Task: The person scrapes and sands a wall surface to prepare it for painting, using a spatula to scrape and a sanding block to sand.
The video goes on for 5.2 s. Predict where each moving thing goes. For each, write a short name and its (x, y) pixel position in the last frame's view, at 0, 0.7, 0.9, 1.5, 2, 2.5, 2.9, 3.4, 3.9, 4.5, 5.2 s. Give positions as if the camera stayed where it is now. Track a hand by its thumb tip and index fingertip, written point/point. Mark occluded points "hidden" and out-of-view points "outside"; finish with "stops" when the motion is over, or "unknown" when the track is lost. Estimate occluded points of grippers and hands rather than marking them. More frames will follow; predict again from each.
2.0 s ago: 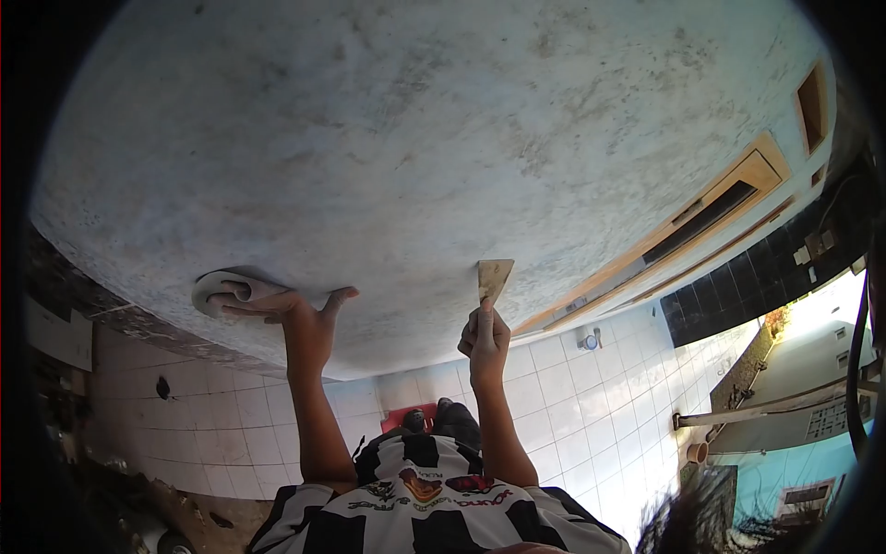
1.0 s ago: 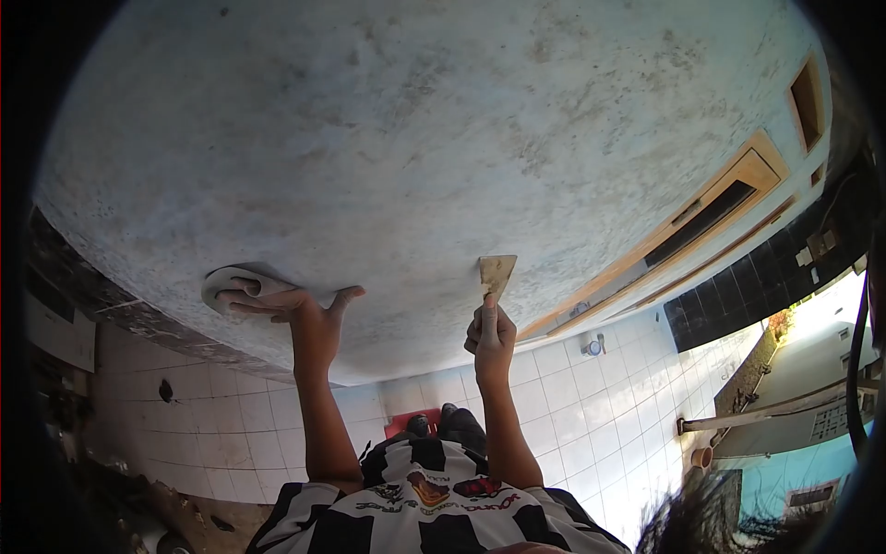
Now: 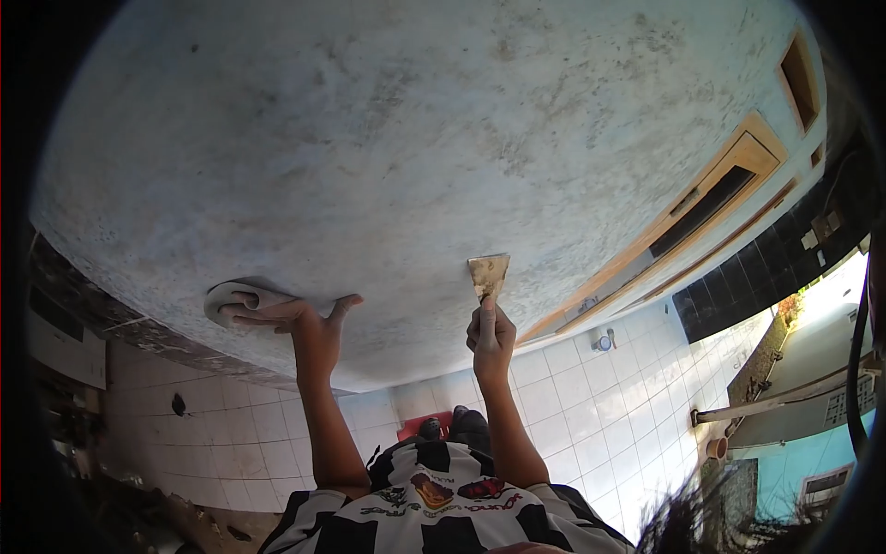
metal scraper with yellow handle: (487, 284) (488, 295) (486, 289) (478, 294) (487, 292) (481, 289) (508, 279) (510, 277) (490, 293) (495, 284) (497, 291)
left hand: (358, 300)/(320, 298) (358, 300)/(319, 296) (357, 298)/(319, 293) (355, 297)/(317, 294) (352, 299)/(316, 293) (348, 296)/(321, 303) stops
right hand: (493, 301)/(481, 330) (475, 311)/(475, 324) (472, 308)/(471, 320) (474, 302)/(459, 329) (485, 302)/(475, 331) (478, 296)/(465, 327) (505, 286)/(490, 316) (506, 285)/(496, 317) (489, 297)/(485, 327) (495, 292)/(491, 323) (496, 297)/(492, 327)

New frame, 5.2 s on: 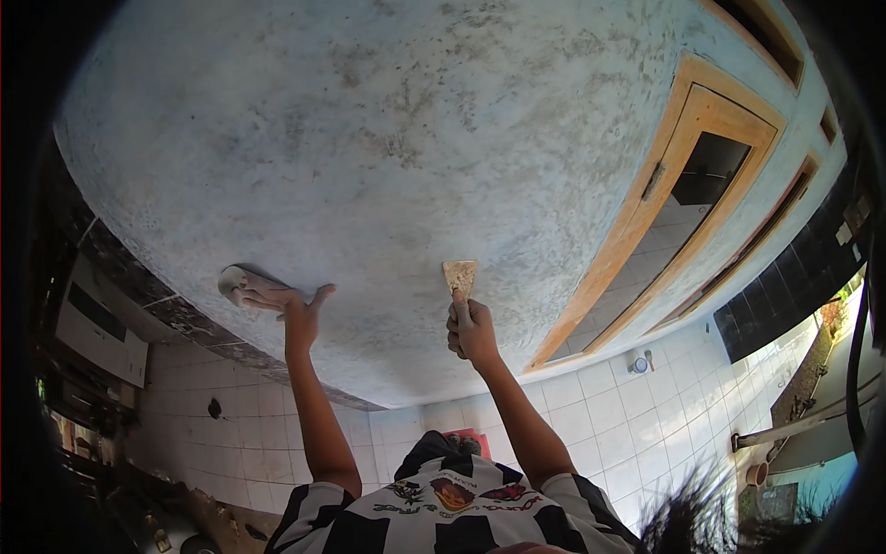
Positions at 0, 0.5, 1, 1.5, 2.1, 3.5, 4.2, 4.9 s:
metal scraper with yellow handle: (460, 285) (462, 288) (449, 281) (436, 271) (438, 263) (464, 267) (459, 270) (451, 271)
folded gray sandpaper: (251, 287) (251, 287) (250, 288) (257, 293) (264, 297) stops
right hand: (457, 290)/(457, 321) (459, 295)/(459, 323) (447, 287)/(446, 316) (432, 279)/(426, 311) (438, 274)/(418, 304) (448, 272)/(439, 301) (449, 274)/(441, 301) (449, 278)/(447, 312)

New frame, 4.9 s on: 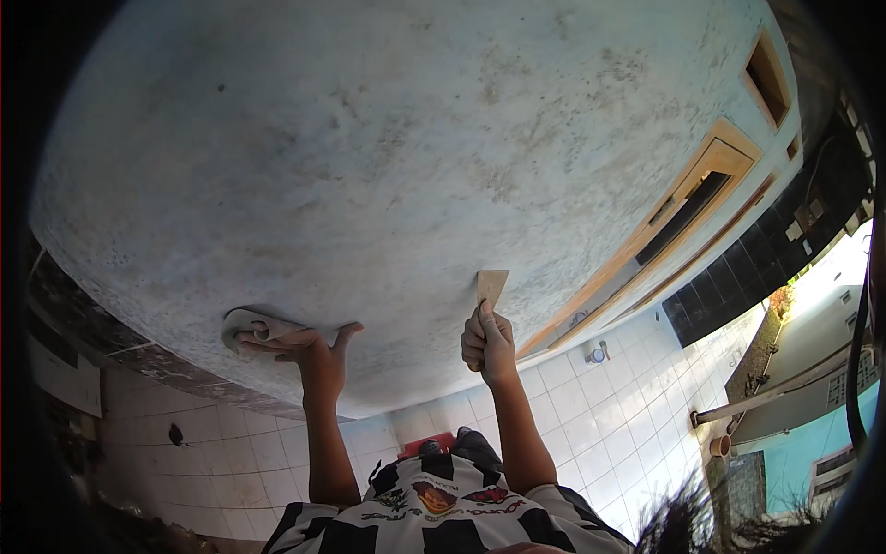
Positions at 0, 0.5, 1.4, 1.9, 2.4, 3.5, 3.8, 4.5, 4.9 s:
metal scraper with yellow handle: (489, 296) (478, 309) (477, 297) (461, 312) (512, 299) (446, 335) (505, 369) (539, 360) (524, 359)
folded gray sandpaper: (262, 332) (262, 331) (265, 329) (260, 334) (254, 332) (324, 325) (426, 285) (396, 288) (420, 297)
left hand: (357, 330)/(323, 333) (357, 328)/(321, 331) (359, 330)/(322, 330) (354, 328)/(316, 323) (356, 324)/(320, 326) (350, 334)/(324, 319) (439, 310)/(444, 275) (417, 305)/(407, 275) (430, 315)/(434, 275)
right hand: (488, 304)/(486, 338) (478, 312)/(477, 347) (474, 306)/(474, 342) (464, 313)/(465, 348) (521, 304)/(516, 321) (451, 337)/(461, 338) (502, 367)/(512, 374) (537, 356)/(539, 373) (529, 355)/(517, 363)

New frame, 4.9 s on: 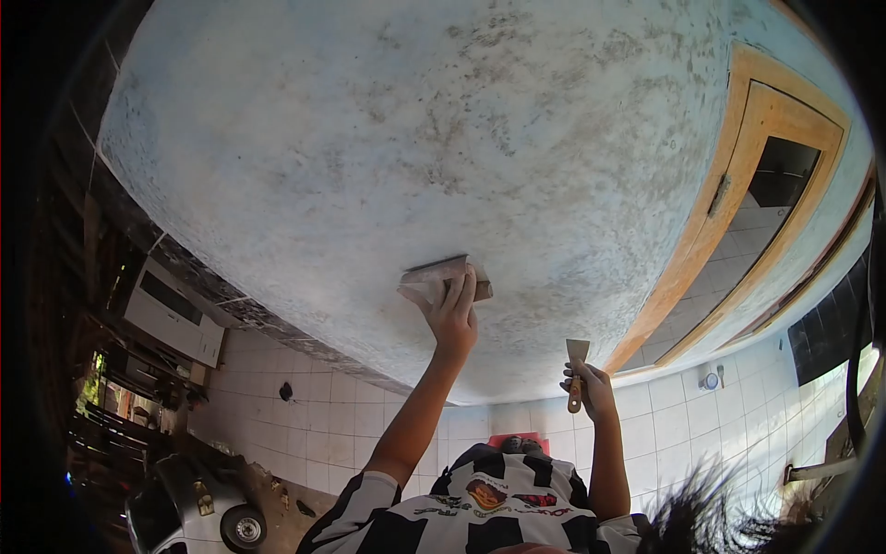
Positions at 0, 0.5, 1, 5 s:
metal scraper with yellow handle: (576, 364) (553, 379) (548, 376) hidden
folded gray sandpaper: (444, 283) (386, 273) (387, 263) hidden
left hand: (457, 301)/(455, 264) (421, 282)/(391, 258) (426, 281)/(415, 248) unknown
right hand: (580, 360)/(570, 367) (562, 387)/(553, 386) (561, 381)/(542, 387) unknown

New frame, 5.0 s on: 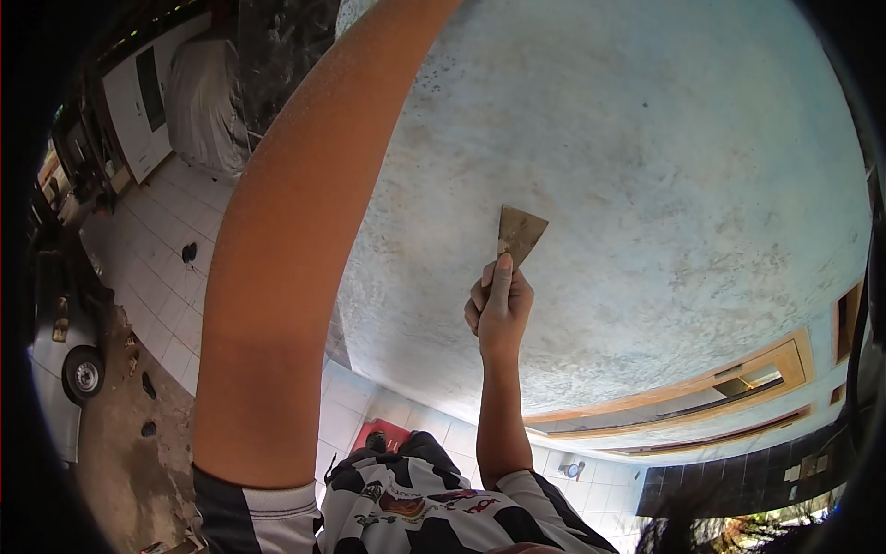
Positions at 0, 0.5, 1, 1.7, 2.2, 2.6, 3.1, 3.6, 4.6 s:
metal scraper with yellow handle: hidden hidden (522, 262) (565, 219) (575, 277) (789, 255) (790, 284) (780, 276) (776, 270)
folded gray sandpaper: hidden hidden hidden (392, 184) (398, 239) (457, 210) (454, 222) (443, 223) (354, 198)

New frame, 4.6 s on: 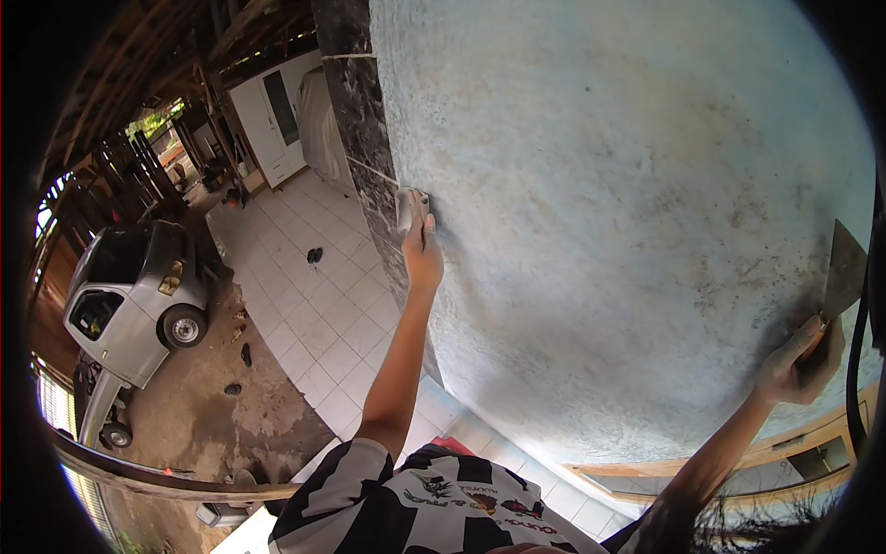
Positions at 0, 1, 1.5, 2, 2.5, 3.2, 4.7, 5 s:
metal scraper with yellow handle: (839, 288) (856, 314) (825, 384) (804, 400) (802, 383) (778, 344) (715, 405) (715, 408)
folded gray sandpaper: (413, 211) (429, 218) (422, 212) (421, 211) (418, 209) (418, 208) (398, 185) (415, 181)
left hand: (429, 215)/(419, 196) (448, 224)/(430, 200) (443, 218)/(427, 194) (443, 218)/(422, 192) (438, 215)/(422, 192) (442, 213)/(423, 192) (420, 196)/(409, 168) (430, 192)/(417, 162)
right hand: (819, 320)/(835, 314) (812, 332)/(833, 305) outside/(837, 348) (688, 500)/(835, 346) outside/(842, 342) (754, 351)/(799, 260) (687, 418)/(695, 402) (686, 417)/(693, 406)

